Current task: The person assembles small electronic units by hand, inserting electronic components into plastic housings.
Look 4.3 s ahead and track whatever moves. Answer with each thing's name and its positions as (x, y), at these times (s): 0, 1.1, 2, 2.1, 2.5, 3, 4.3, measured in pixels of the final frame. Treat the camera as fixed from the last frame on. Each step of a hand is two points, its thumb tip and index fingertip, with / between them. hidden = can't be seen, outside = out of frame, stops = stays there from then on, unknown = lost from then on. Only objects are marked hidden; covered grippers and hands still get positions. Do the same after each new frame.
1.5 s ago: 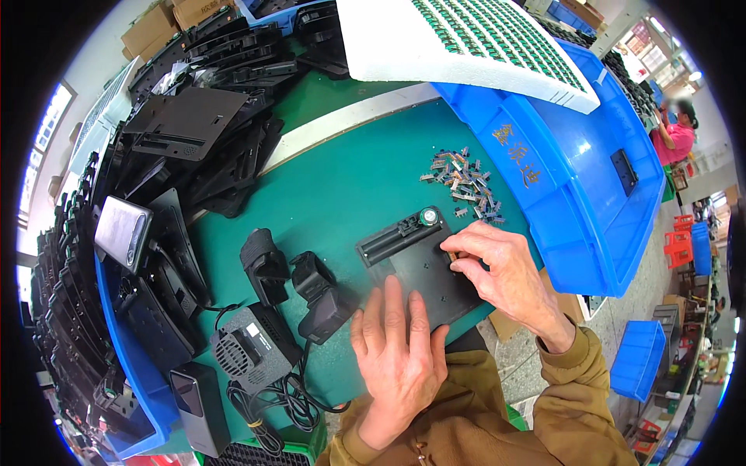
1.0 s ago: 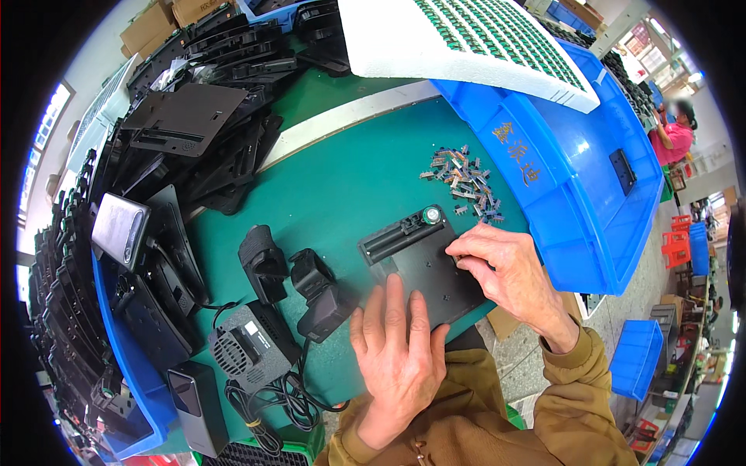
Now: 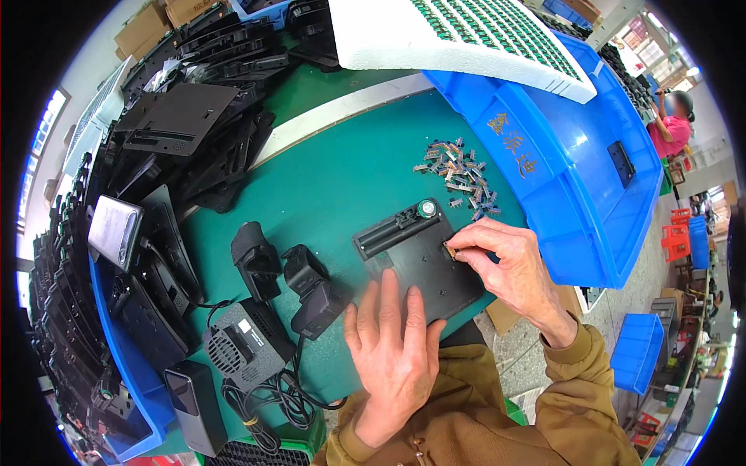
black plastic housing plate: (420, 259) (417, 262) (558, 274) (604, 229) (584, 114) (542, 83) (578, 74)
small metal slide switch: (450, 250) (449, 248) (613, 273) (644, 238) (603, 131) hidden hidden
left hand: (434, 326)/(413, 293) (430, 322)/(408, 287) (425, 379)/(358, 287) (426, 379)/(359, 286) (422, 361)/(376, 294) (418, 357)/(374, 303) (448, 329)/(414, 295)
right hand: (460, 253)/(452, 244) (435, 225)/(412, 200) (613, 234)/(616, 199) (646, 207)/(646, 174) (614, 119)/(614, 110) (570, 85)/(571, 83) (621, 22)/(614, 6)

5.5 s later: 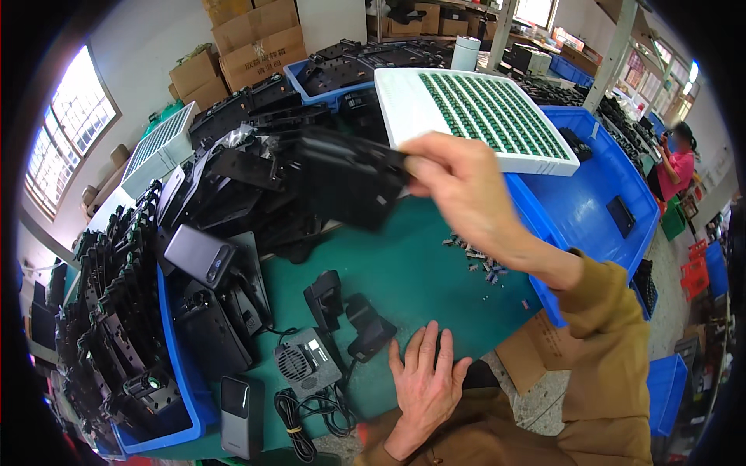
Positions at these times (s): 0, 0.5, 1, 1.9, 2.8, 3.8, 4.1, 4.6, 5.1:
black plastic housing plate: (350, 177) (434, 311) stops
round green and silver component: hidden hidden hidden (474, 148) (487, 135) (440, 276) stops
left hand: (468, 358)/(447, 333) (462, 363)/(457, 336) (453, 364)/(449, 340) (454, 363)/(449, 340) stops
right hand: (416, 167)/(398, 158) (451, 261)/(443, 267) (485, 139)/(477, 133) (471, 152)/(476, 151) (490, 135)/(491, 133) (447, 276)/(441, 271) (453, 278)/(444, 267) (445, 275)/(441, 268) (443, 274)/(439, 272)

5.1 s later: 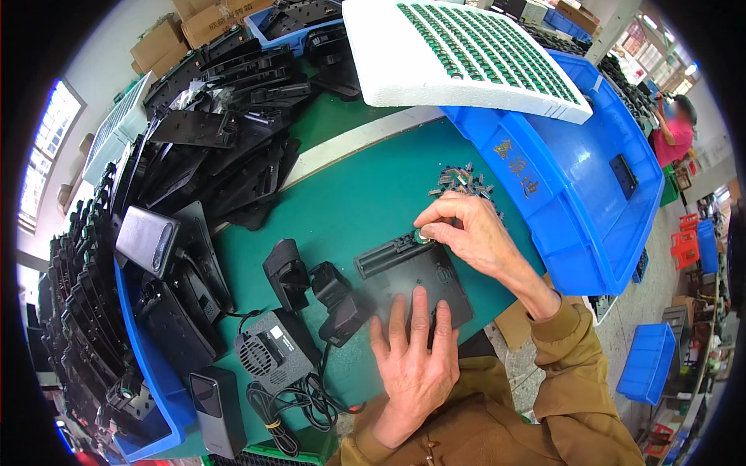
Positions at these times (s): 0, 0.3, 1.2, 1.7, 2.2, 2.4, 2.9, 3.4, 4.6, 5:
small metal slide switch: hidden hidden hidden (483, 238) (481, 243) (475, 248) (480, 254) (467, 267) (444, 273) (444, 272)
right hand: (426, 231)/(421, 228) (430, 236)/(422, 224) (479, 238)/(478, 222) (488, 248)/(484, 232) (490, 255)/(490, 240) (487, 257)/(485, 245) (488, 262)/(476, 247) (472, 276)/(462, 257) (454, 278)/(452, 271) (445, 284)/(450, 276)

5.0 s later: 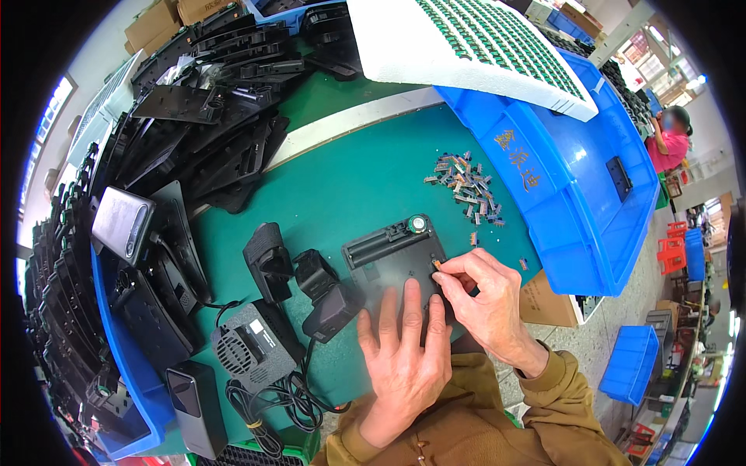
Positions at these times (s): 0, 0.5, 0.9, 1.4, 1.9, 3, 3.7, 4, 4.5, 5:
black plastic housing plate: (404, 273) (404, 273) (404, 273) (404, 273) (419, 268) (581, 121) (544, 97) (545, 97) (593, 96) (593, 96)
small metal slide switch: (437, 264) (439, 267) (438, 263) (437, 265) (453, 261) (598, 138) hidden hidden hidden hidden
right hand: (438, 277)/(444, 269) (446, 281)/(447, 264) (444, 278)/(443, 269) (440, 241)/(432, 216) (448, 236)/(424, 209) (609, 131)/(609, 120) (557, 104)/(564, 97) (562, 105)/(568, 99) (641, 105)/(636, 84) (281, 217)/(261, 174)

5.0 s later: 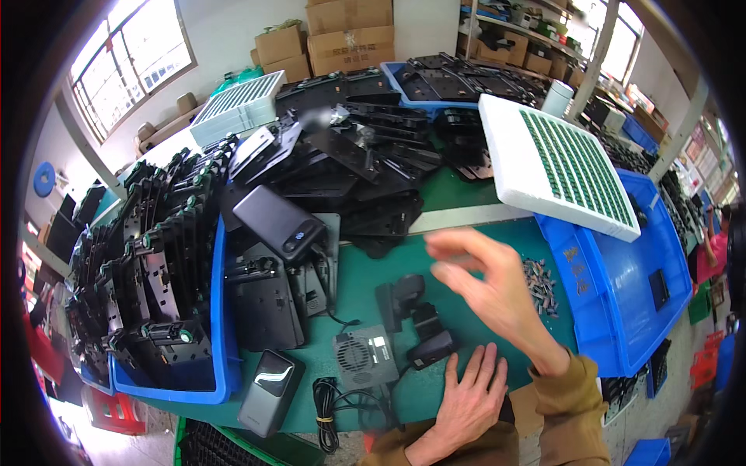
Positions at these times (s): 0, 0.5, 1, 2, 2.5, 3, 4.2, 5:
black plastic housing plate: (343, 151) (347, 142) (429, 161) (500, 350) (498, 344) stops
round green and silver component: hidden hidden hidden hidden hidden hidden (552, 191) (519, 315)
left hand: (504, 390)/(502, 361) (508, 401)/(509, 369) (500, 388)/(498, 361) (497, 395)/(500, 359) (493, 391)/(492, 361) (488, 394)/(490, 365) unknown
right hand: (441, 270)/(434, 239) (349, 168)/(359, 154) (466, 190)/(466, 170) (517, 353)/(504, 341) (559, 324)/(555, 311) (536, 325)/(535, 313) (555, 196)/(556, 190) (518, 322)/(514, 312)

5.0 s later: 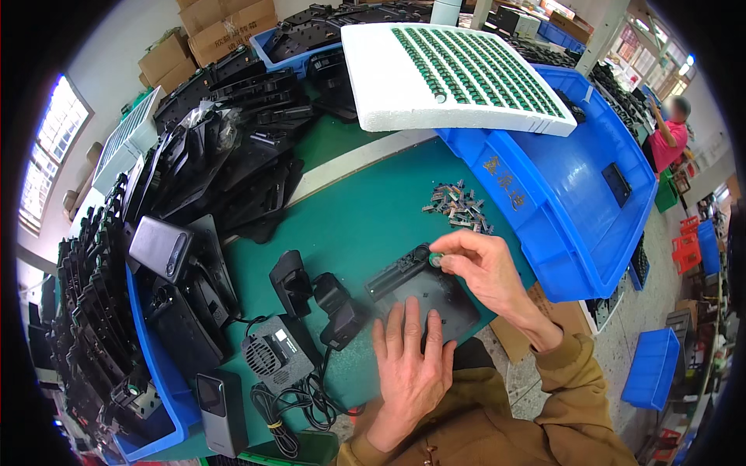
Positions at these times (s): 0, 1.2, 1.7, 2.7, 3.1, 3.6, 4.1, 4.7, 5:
round green and silver component: (437, 259) (420, 257) stops
right hand: (438, 267)/(431, 256) (430, 263)/(422, 248) (430, 263)/(418, 251) (431, 260)/(421, 253) (430, 263)/(417, 255) (433, 256)/(419, 247) (477, 244)/(467, 233) (473, 261)/(469, 248) (470, 267)/(459, 253)

